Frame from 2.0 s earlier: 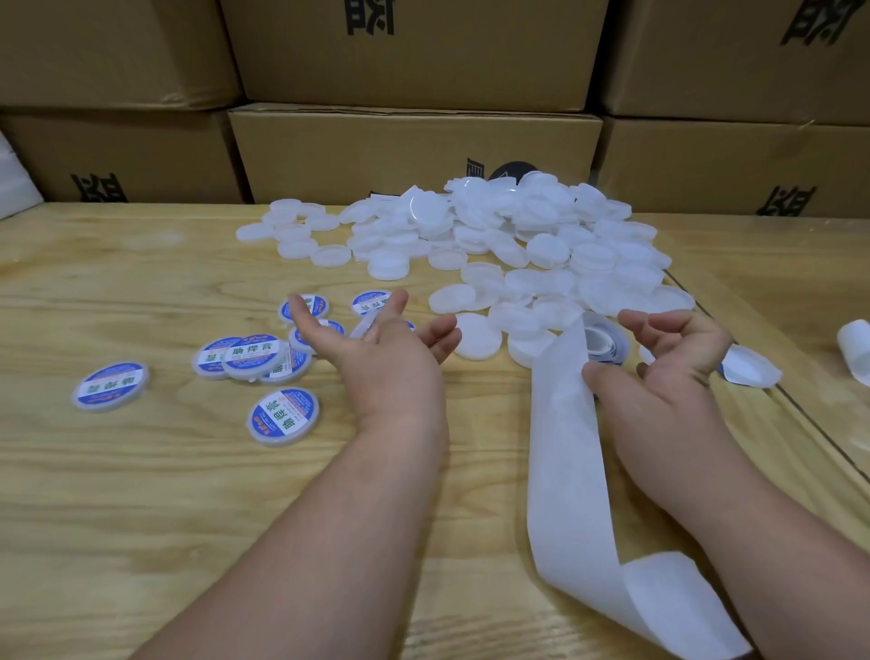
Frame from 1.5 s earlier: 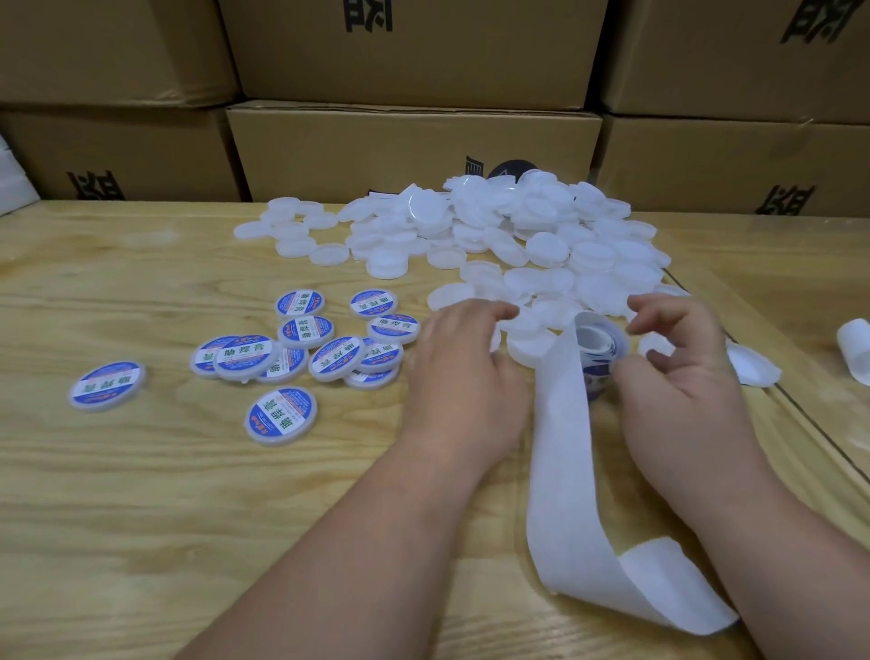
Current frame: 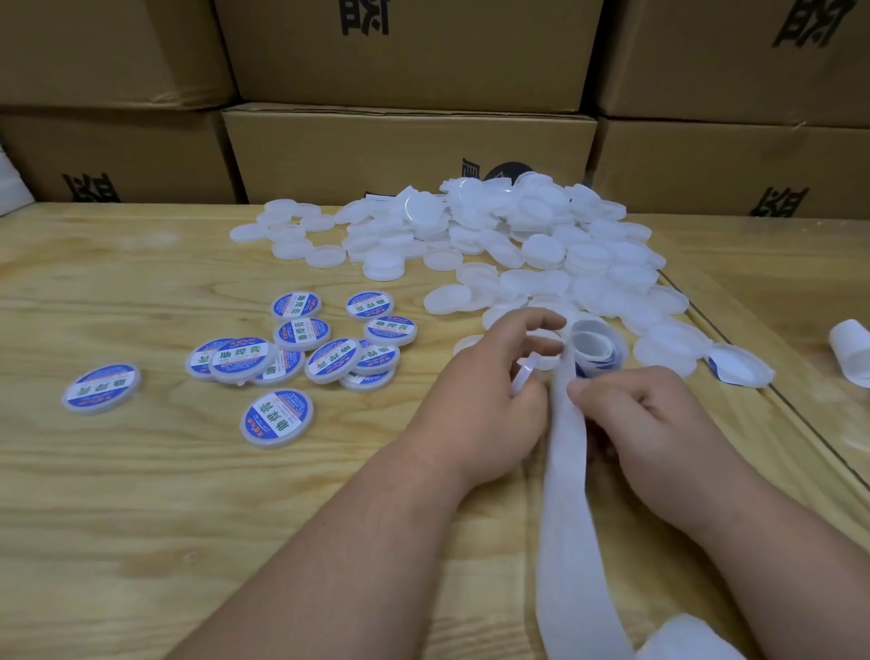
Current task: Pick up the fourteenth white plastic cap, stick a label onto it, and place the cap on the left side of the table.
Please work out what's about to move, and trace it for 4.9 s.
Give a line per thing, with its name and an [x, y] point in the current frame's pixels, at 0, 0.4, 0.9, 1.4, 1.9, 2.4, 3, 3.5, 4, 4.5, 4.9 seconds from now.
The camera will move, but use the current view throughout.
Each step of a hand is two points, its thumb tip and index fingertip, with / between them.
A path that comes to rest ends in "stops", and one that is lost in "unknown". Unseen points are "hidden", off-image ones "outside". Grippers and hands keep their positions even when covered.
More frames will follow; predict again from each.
white plastic cap: [525, 373] [531, 379] [544, 394] [531, 380] [523, 374] [524, 375] [525, 376] [466, 337] [487, 348] [481, 365] [481, 335]
round blue and white label: hidden hidden hidden [580, 344] [572, 360] [563, 368] [538, 351] [518, 337] [541, 352] [574, 321] [568, 339]
left hand: [541, 371]/[574, 321] [542, 388]/[590, 329] [575, 392]/[591, 389] [554, 382]/[579, 380] [569, 376]/[574, 351] [583, 376]/[573, 360] [552, 371]/[577, 364] [476, 336]/[515, 315] [512, 353]/[552, 345] [489, 329]/[509, 300] [498, 306]/[496, 298]
right hand: [573, 386]/[610, 448] [588, 367]/[621, 422] [605, 359]/[585, 384] [581, 384]/[558, 374] [577, 379]/[556, 356] [589, 389]/[553, 379] [582, 393]/[553, 378] [606, 370]/[594, 346] [569, 367]/[572, 359] [595, 347]/[602, 351] [595, 357]/[594, 365]

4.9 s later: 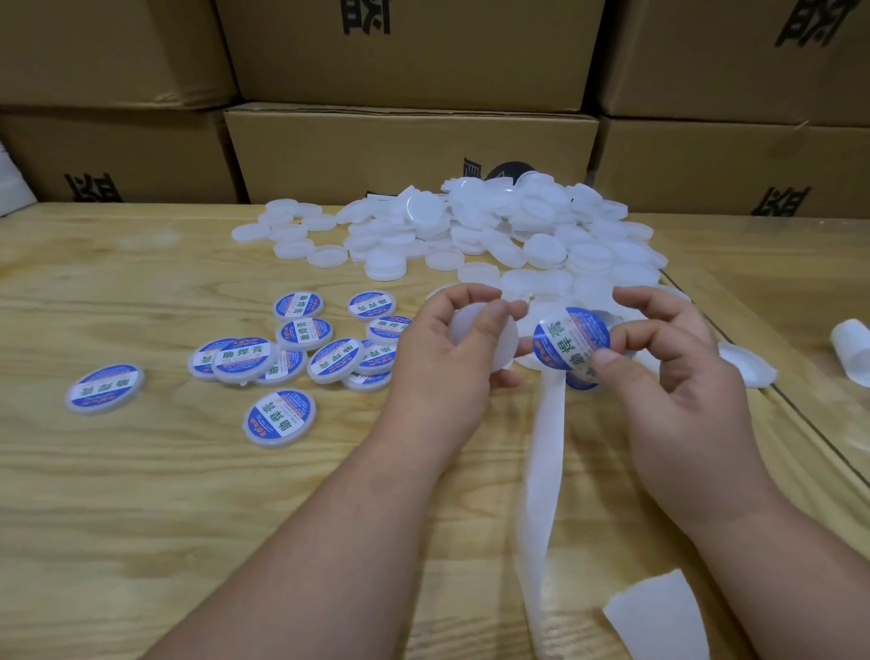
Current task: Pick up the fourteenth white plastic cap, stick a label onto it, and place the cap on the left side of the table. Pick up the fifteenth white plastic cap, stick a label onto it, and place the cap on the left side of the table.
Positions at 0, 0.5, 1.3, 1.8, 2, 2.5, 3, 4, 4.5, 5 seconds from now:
white plastic cap: [484, 335] [518, 347] [518, 348] [481, 327] [475, 330] [365, 304] [355, 320] [335, 352] stops
white plastic cap: [478, 352] [478, 352] [478, 352] [478, 352] [478, 352] [478, 352] [478, 352] [496, 341] [521, 363] [506, 350]
label roll with white backing strip: [586, 362] [586, 362] [586, 362] [586, 362] [586, 362] [586, 362] [586, 362] [611, 328] [602, 334] [592, 335]
round blue and white label: [571, 339] [522, 355] [520, 350] [481, 327] [478, 330] [365, 304] [355, 320] [335, 350] stops
left hand: [501, 306]/[498, 298] [502, 354]/[543, 311] [506, 361]/[553, 308] [502, 333]/[498, 295] [466, 285]/[478, 285] [386, 306]/[333, 266] [355, 288]/[304, 273] [501, 332]/[533, 317] [535, 376]/[561, 353] [533, 360]/[545, 336]
right hand: [598, 357]/[597, 366] [543, 365]/[541, 363] [543, 364]/[536, 367] [597, 352]/[579, 322] [619, 350]/[597, 335] [615, 343]/[599, 339] [596, 354]/[574, 351] [587, 366]/[579, 339] [589, 339]/[562, 363] [577, 377]/[563, 371]

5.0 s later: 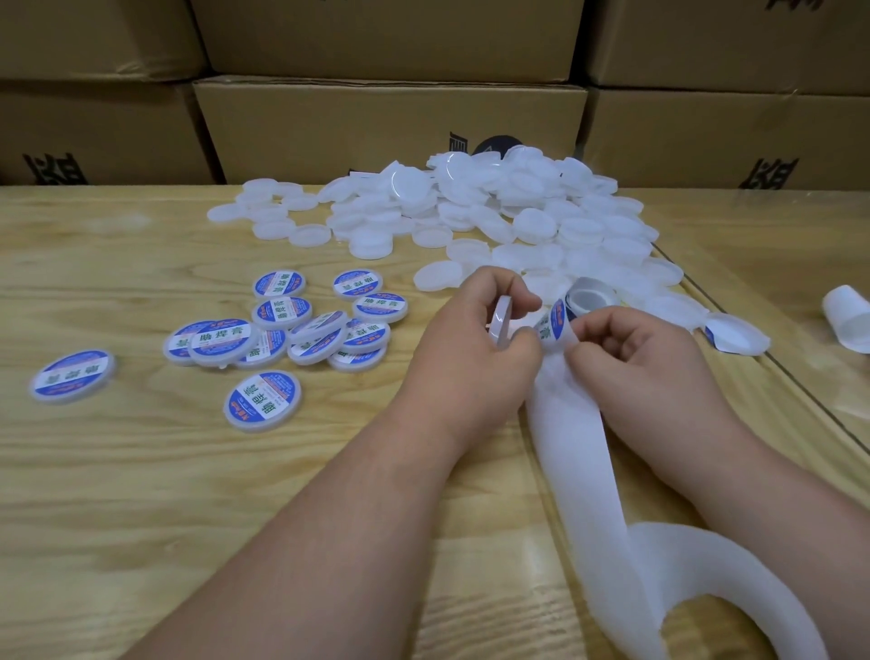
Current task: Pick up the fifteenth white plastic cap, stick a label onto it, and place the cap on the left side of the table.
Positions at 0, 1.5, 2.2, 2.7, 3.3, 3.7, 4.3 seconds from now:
white plastic cap: [500, 318] [457, 301] [464, 303] [465, 302] [468, 298] [488, 306] [509, 311]
label roll with white backing strip: [589, 302] [571, 294] [573, 305] stops
round blue and white label: [551, 323] [506, 320] [521, 325] [541, 309] [557, 295] [541, 302] [512, 320]
left hand: [527, 332]/[540, 305] [474, 307]/[499, 285] [484, 316]/[509, 293] [499, 288]/[512, 291] [494, 276]/[476, 260] [474, 306]/[505, 268] [486, 316]/[524, 282]
right hand: [573, 349]/[558, 343] [593, 348]/[564, 322] [567, 353]/[537, 348] [566, 324]/[565, 316] [577, 305]/[607, 268] [562, 313]/[591, 283] [540, 329]/[564, 303]

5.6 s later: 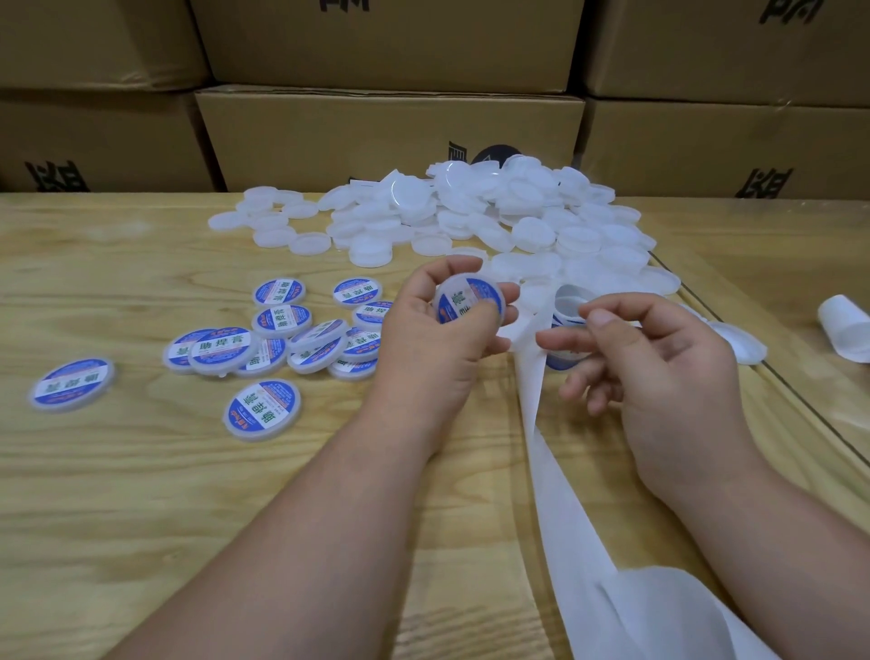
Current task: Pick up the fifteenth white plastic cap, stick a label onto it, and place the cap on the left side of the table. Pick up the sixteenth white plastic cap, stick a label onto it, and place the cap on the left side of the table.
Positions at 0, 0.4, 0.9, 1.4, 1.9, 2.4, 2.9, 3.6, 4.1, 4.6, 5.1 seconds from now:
white plastic cap: [469, 302] [449, 292] [370, 287] [424, 319] stops
white plastic cap: [515, 327] [515, 327] [515, 327] [515, 327] [515, 354] [471, 333] [499, 345] [539, 364] [515, 340] stops
label roll with white backing strip: [571, 320] [571, 320] [571, 320] [571, 320] [585, 305] [582, 301] [589, 306] [581, 309] [585, 307] [587, 313] [589, 314]
round blue and white label: [469, 302] [451, 292] [369, 287] [424, 318] stops
round blue and white label: hidden hidden hidden hidden hidden hidden hidden [567, 314] [562, 331] [556, 337] [559, 321]
left hand: [497, 305]/[478, 266] [422, 257]/[435, 241] [379, 282]/[293, 247] [473, 317]/[502, 273] [532, 365]/[530, 329] [495, 313]/[485, 331] [532, 321]/[560, 337] [576, 353]/[596, 350] [563, 340]/[562, 319] [559, 336]/[562, 322] [574, 334]/[560, 331]
right hand: [598, 309]/[585, 316] [599, 319]/[585, 321] [587, 321]/[579, 324] [543, 337]/[537, 355] [551, 355]/[564, 311] [569, 367]/[543, 339] [558, 332]/[549, 372] [572, 318]/[570, 320] [567, 351]/[548, 345] [568, 362]/[544, 349] [549, 354]/[535, 349]

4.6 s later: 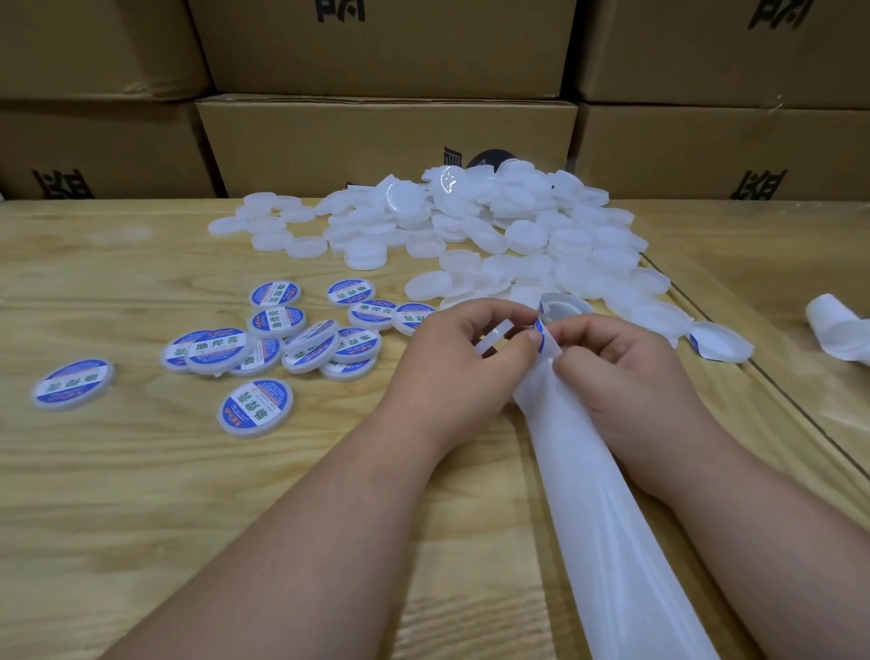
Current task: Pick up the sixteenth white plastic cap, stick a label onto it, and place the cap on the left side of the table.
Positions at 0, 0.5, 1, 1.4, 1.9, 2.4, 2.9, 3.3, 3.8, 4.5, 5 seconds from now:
white plastic cap: [493, 336] [495, 338] [490, 336] [490, 334] [434, 306] [460, 315] [463, 317] [485, 328] [499, 334] [494, 328] [456, 307]
round blue and white label: [540, 335] [541, 319] [523, 315] [508, 311] [491, 307] [521, 322] [534, 310] [496, 336] [503, 341] [501, 334] [456, 307]
left hand: [541, 334]/[546, 320] [555, 331]/[543, 329] [538, 326]/[536, 325] [541, 321]/[540, 324] [459, 298]/[474, 276] [491, 309]/[512, 303] [448, 289]/[478, 276] [473, 314]/[515, 302] [498, 330]/[532, 314] [484, 351]/[530, 304] [491, 287]/[487, 283]
right hand: [553, 359]/[526, 346] [533, 351]/[518, 346] [534, 343]/[532, 356] [531, 349]/[520, 352] [588, 347]/[617, 370] [551, 337]/[539, 320] [555, 325]/[556, 322] [517, 347]/[520, 348] [520, 341]/[522, 336] [528, 336]/[518, 338] [564, 327]/[552, 323]

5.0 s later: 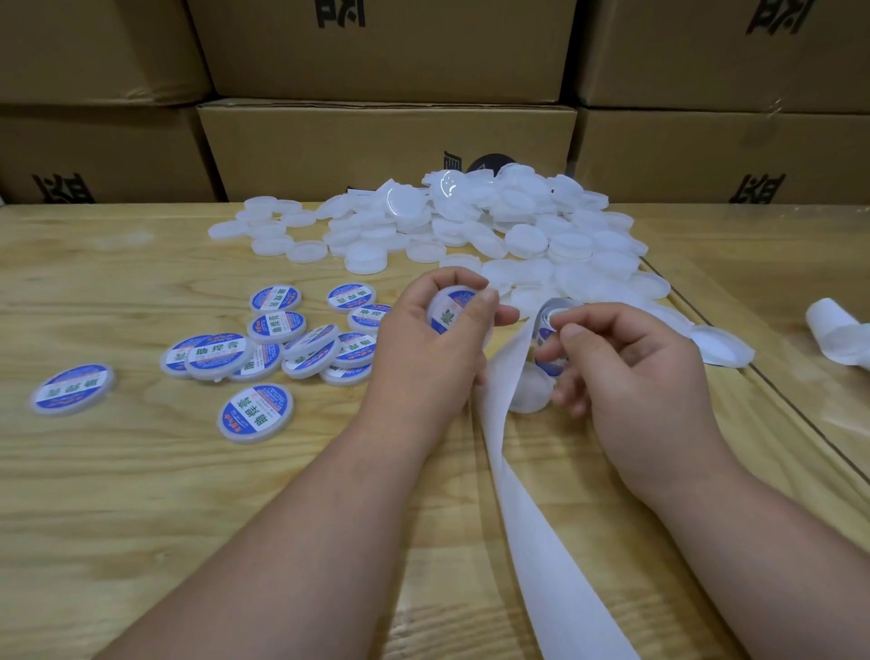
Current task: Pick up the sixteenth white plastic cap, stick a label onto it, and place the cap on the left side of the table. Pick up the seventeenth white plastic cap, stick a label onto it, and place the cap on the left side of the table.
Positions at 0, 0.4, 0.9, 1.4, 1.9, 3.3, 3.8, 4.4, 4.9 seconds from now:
white plastic cap: [457, 313] [440, 308] [384, 296] [353, 293] stops
white plastic cap: [529, 388] [529, 388] [529, 388] [529, 388] [529, 388] [514, 391] [455, 320] [473, 331] [484, 338]
label roll with white backing strip: [556, 331] [556, 331] [556, 331] [556, 331] [556, 331] [578, 305] [569, 305] [543, 316] [555, 318]
round blue and white label: [457, 313] [441, 308] [384, 294] [353, 291] stops
left hand: [492, 292]/[488, 288] [408, 260]/[440, 273] [378, 281]/[344, 248] [331, 277]/[275, 276] [363, 292]/[292, 266] [543, 412]/[559, 339] [482, 321]/[504, 294] [534, 333]/[512, 336] [538, 341]/[535, 326]
right hand: [565, 332]/[553, 329] [545, 329]/[539, 309] [530, 341]/[515, 324] [538, 332]/[520, 338] [543, 337]/[521, 346] [585, 348]/[574, 365] [583, 359]/[598, 379] [559, 401]/[582, 406] [531, 359]/[526, 366]

